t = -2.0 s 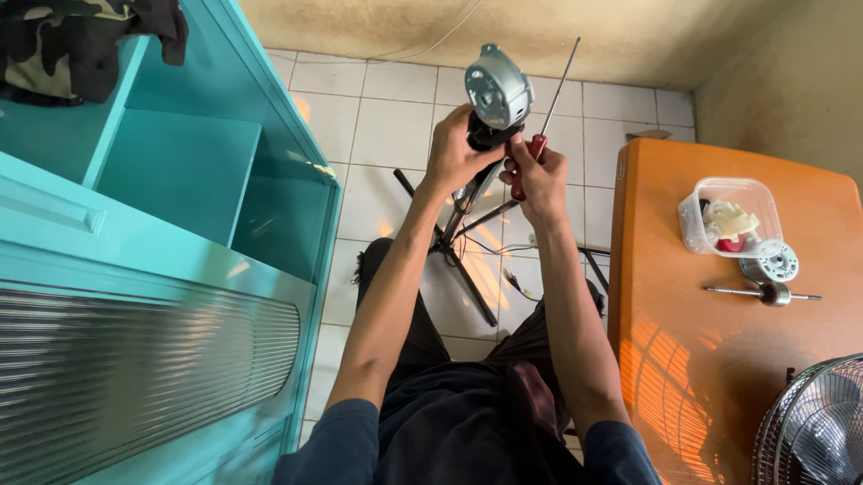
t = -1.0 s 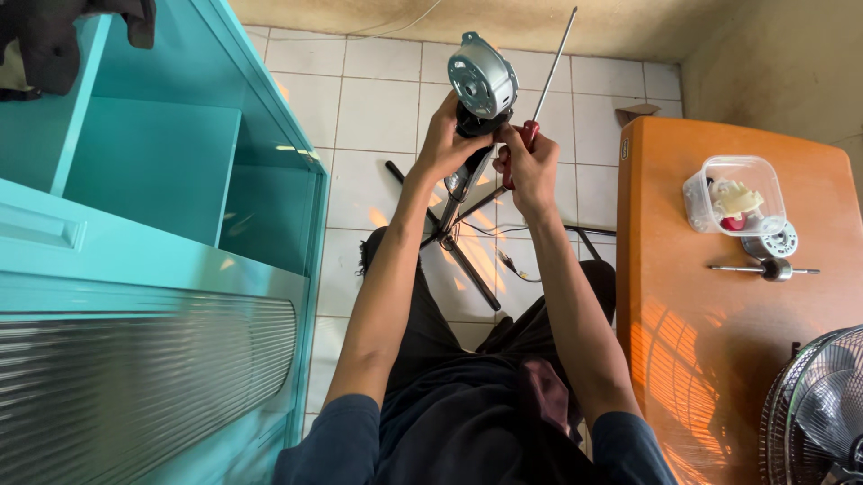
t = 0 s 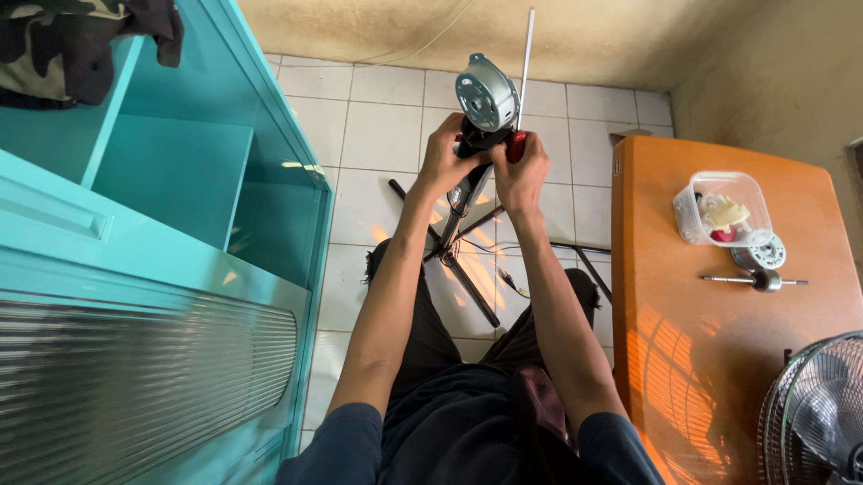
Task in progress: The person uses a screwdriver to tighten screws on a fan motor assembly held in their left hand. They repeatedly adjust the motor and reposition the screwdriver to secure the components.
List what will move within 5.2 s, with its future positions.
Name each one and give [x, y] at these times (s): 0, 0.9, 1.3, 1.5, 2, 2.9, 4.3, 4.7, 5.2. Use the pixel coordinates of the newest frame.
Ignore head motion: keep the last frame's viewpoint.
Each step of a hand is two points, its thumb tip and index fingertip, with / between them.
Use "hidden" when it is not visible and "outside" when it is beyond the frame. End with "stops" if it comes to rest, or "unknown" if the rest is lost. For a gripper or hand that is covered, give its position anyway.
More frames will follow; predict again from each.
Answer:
red-handled screwdriver: [519, 115] [515, 108] [519, 110] [524, 109] [540, 107] [535, 109] [541, 119] [536, 141] [549, 193]
left hand: [491, 155]/[483, 122] [455, 156]/[463, 114] [455, 165]/[465, 122] [455, 168]/[461, 120] [477, 162]/[473, 127] [480, 138]/[474, 123] [488, 156]/[477, 126] [491, 152]/[478, 126] [492, 143]/[476, 123]
right hand: [500, 142]/[514, 145] [491, 140]/[506, 133] [499, 142]/[507, 135] [499, 141]/[509, 139] [501, 146]/[520, 139] [502, 138]/[517, 133] [503, 140]/[512, 150] [530, 146]/[523, 148] [556, 210]/[553, 214]

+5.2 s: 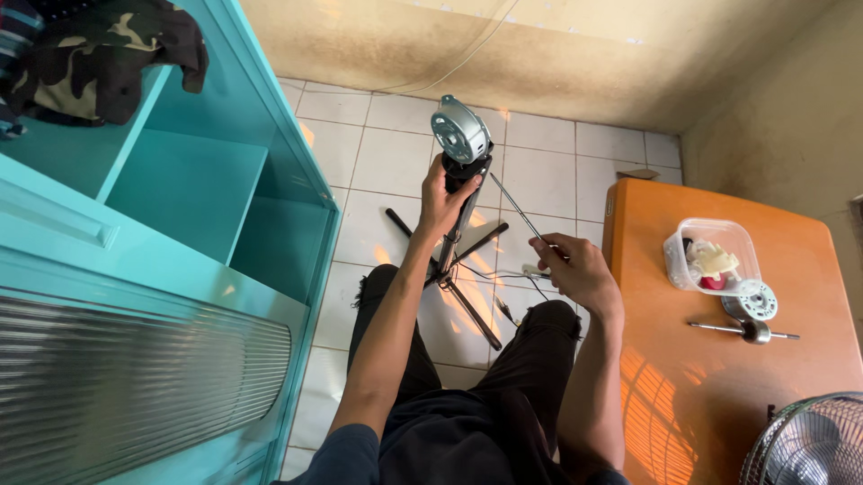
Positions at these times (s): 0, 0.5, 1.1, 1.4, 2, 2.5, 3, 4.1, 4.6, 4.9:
red-handled screwdriver: [531, 228] [528, 231] [527, 233] [528, 233] [537, 239] [532, 236] [539, 237] [550, 238] [548, 184] [523, 111]
left hand: [480, 176]/[467, 157] [479, 177]/[467, 157] [479, 179]/[468, 159] [480, 180]/[469, 161] [480, 179]/[469, 159] [476, 175]/[461, 156] [478, 176]/[464, 157] [477, 182]/[456, 150] [447, 161]/[425, 117] [415, 103]/[454, 95]
right hand: [537, 244]/[535, 248] [533, 244]/[526, 243] [528, 248]/[522, 242] [525, 251]/[528, 236] [547, 240]/[533, 239] [536, 246]/[540, 243] [542, 241]/[538, 246] [555, 247]/[542, 249] [529, 200]/[533, 199] [508, 133]/[511, 130]

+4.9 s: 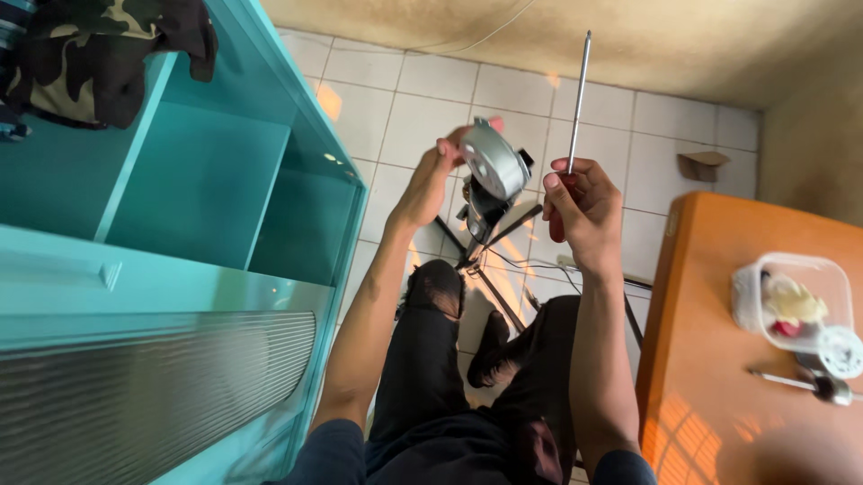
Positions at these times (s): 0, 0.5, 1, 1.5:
red-handled screwdriver: [572, 151] [559, 65] [605, 63] [607, 72]
silver fan motor on black stand: [492, 170] [497, 134] [513, 94] [510, 141]
left hand: [441, 143]/[489, 122] [485, 57]/[519, 102] [526, 77]/[528, 76] [519, 137]/[517, 144]
right hand: [551, 177]/[554, 170] [548, 103]/[553, 103] [599, 82]/[596, 96] [598, 90]/[598, 111]

